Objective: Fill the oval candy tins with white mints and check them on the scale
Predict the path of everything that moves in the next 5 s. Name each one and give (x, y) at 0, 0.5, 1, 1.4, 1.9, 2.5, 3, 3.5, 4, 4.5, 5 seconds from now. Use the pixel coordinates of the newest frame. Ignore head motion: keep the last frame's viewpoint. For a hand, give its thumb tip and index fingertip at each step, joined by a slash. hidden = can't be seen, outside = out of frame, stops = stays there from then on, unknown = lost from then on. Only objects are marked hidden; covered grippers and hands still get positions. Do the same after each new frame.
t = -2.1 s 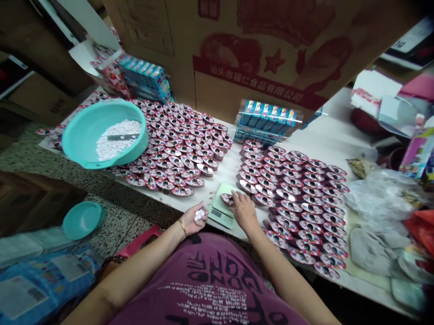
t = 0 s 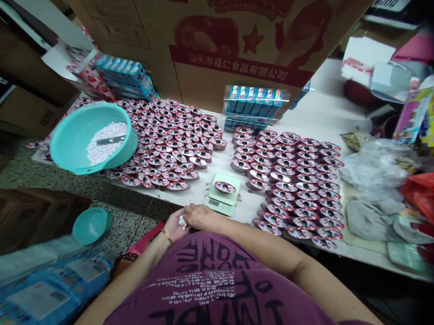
oval pink candy tin: (224, 187) (224, 187) (222, 186) (223, 187) (222, 188) (222, 188) (224, 188) (217, 176) (199, 171) stops
oval pink candy tin: (258, 184) (258, 184) (258, 184) (258, 184) (258, 184) (258, 184) (258, 184) (258, 184) (253, 175) (236, 186) (226, 190)
handful of white mints: (183, 221) (185, 223) (199, 206) (193, 209) (189, 205) (179, 207) (178, 207) (174, 208) (169, 210) (195, 204) (187, 220)
left hand: (189, 208)/(191, 208) (190, 213)/(190, 212) (201, 198)/(205, 198) (197, 200)/(198, 201) (192, 196)/(194, 197) (182, 199)/(184, 197) (181, 200)/(184, 197) (177, 201)/(180, 198) (173, 203)/(175, 200) (197, 197)/(202, 194) (191, 209)/(193, 208)
right hand: (189, 217)/(189, 219) (191, 217)/(189, 217) (219, 194)/(215, 194) (229, 183)/(227, 180) (227, 183)/(225, 181) (243, 180)/(240, 176) (233, 187)/(235, 179) (222, 182)/(220, 174) (238, 181)/(237, 176) (239, 192)/(237, 190) (194, 219)/(192, 218)

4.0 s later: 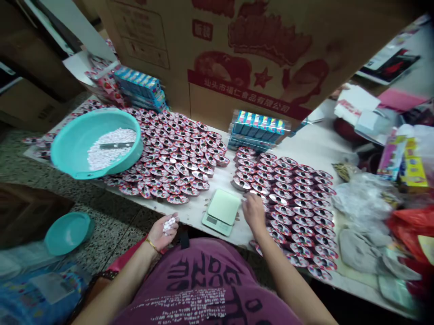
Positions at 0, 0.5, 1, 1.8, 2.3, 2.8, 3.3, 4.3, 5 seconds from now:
oval pink candy tin: (256, 196) (240, 206) (229, 208) stops
handful of white mints: (169, 225) (198, 221) (187, 237) (198, 225) (203, 218) (185, 239) (187, 238) (181, 226) (195, 227)
left hand: (174, 218)/(177, 214) (200, 213)/(206, 211) (192, 226)/(194, 225) (202, 217)/(206, 216) (206, 211)/(212, 208) (191, 226)/(193, 226) (192, 227)/(195, 227) (185, 217)/(187, 215) (198, 216)/(202, 217)
right hand: (241, 200)/(239, 195) (241, 212)/(239, 209) (195, 238)/(193, 236) (206, 224)/(204, 224) (231, 207)/(228, 207) (193, 236)/(191, 237) (195, 238)/(193, 238) (249, 204)/(248, 201) (219, 216)/(217, 210)

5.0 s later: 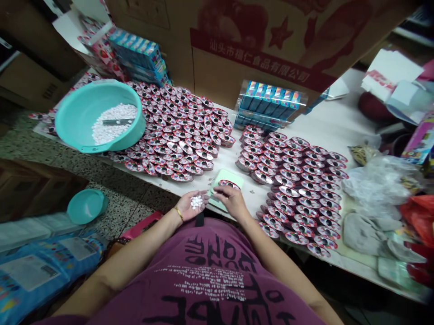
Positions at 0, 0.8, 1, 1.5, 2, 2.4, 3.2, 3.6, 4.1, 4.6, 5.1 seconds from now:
oval pink candy tin: (229, 186) (178, 184) stops
oval pink candy tin: (269, 229) (269, 229) (269, 229) (268, 229) (230, 186) stops
handful of white mints: (197, 202) (174, 198) (173, 199) (195, 201) (197, 199) (185, 216) (197, 204) (195, 206) (187, 203) (197, 203) (201, 206)
left hand: (200, 193)/(204, 193) (178, 191)/(176, 191) (178, 193)/(179, 191) (200, 194)/(202, 194) (199, 190)/(205, 189) (192, 202)/(195, 203) (201, 195)/(207, 195) (198, 196)/(204, 196) (191, 195)/(197, 194) (201, 194)/(206, 194) (205, 193)/(206, 198)
right hand: (220, 192)/(218, 187) (202, 194)/(201, 186) (267, 223)/(267, 217) (270, 236)/(266, 232) (229, 192)/(227, 189) (191, 214)/(189, 214) (230, 188)/(226, 185) (235, 185)/(232, 184) (248, 186)/(246, 183) (214, 195)/(209, 192) (211, 198)/(209, 188)

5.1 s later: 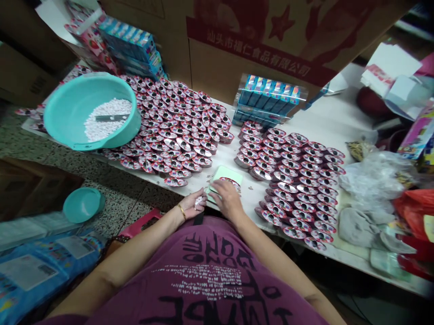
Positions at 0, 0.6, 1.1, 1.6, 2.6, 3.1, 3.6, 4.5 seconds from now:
oval pink candy tin: (231, 184) (218, 193) (214, 193) (215, 187) (229, 183) (229, 183) (229, 183) (193, 181)
handful of white mints: (199, 203) hidden hidden hidden (195, 207) hidden hidden (175, 203)
left hand: (203, 190)/(204, 195) (216, 192)/(215, 195) (212, 192)/(209, 196) (210, 191)/(210, 193) (203, 192)/(206, 198) (196, 202)/(200, 205) unknown
right hand: (210, 196)/(207, 185) (227, 185)/(220, 184) (232, 181)/(222, 183) (224, 191)/(213, 184) (207, 202)/(202, 200) unknown

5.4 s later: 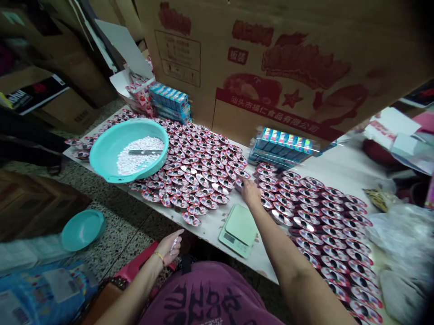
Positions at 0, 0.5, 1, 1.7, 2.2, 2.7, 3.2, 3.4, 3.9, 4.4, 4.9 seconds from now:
oval pink candy tin: (282, 218) (281, 215) (290, 223) (277, 238) (277, 238) (277, 238) (276, 237) (278, 237) (274, 236) (261, 230) (213, 218)
handful of white mints: (176, 243) (203, 242) (213, 247) (229, 257) (221, 257) (246, 244) (247, 239) (237, 240) (219, 234) (212, 244) (196, 243)
pale green digital scale: (239, 230) (239, 230) (245, 231) (259, 238) stops
left hand: (181, 232)/(183, 231) (210, 231)/(210, 231) (237, 229)/(236, 223) (236, 243)/(241, 246) (228, 248)/(232, 249) (250, 237)/(256, 238) (253, 232)/(259, 233) (241, 231)/(247, 230) (223, 230)/(227, 224) (217, 237)/(220, 230) (202, 236)/(204, 230)
right hand: (243, 188)/(242, 181) (271, 219)/(267, 212) (292, 230)/(292, 232) (237, 260)/(235, 257) (230, 260)/(228, 259) (261, 247)/(257, 244) (287, 241)/(281, 236) (294, 241)/(288, 235) (284, 245)/(287, 230) (264, 238)/(262, 226) (220, 225)/(217, 215)

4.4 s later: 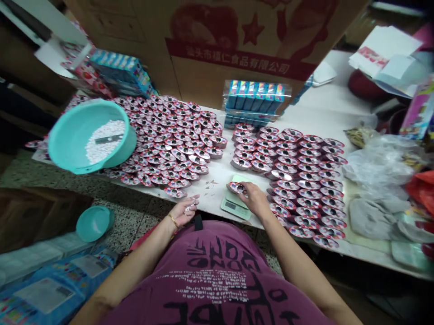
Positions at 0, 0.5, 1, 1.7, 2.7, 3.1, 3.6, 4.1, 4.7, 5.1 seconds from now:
oval pink candy tin: (237, 188) (192, 188) (198, 190) (200, 193) (189, 189) stops
oval pink candy tin: (241, 162) (241, 162) (241, 162) (241, 162) (241, 162) (240, 163) (241, 189) (245, 190) (240, 189) (240, 189)
handful of white mints: (190, 209) (177, 212) (180, 210) hidden (178, 214) (189, 209) (207, 202) (195, 215) (200, 211) (203, 210)
left hand: (194, 202)/(197, 196) (182, 205)/(184, 200) (186, 201)/(188, 200) (196, 196)/(197, 197) (181, 205)/(184, 203) (191, 200)/(195, 200) (210, 194)/(216, 193) (198, 207)/(201, 207) (204, 204)/(210, 202) (207, 203)/(213, 201)
right hand: (238, 194)/(237, 184) (197, 192)/(195, 184) (200, 188)/(198, 183) (208, 192)/(200, 184) (197, 189)/(199, 190) (240, 166)/(242, 167) (230, 199)/(234, 197) (206, 211)/(204, 211) (238, 195)/(236, 190) (245, 187)/(243, 187)

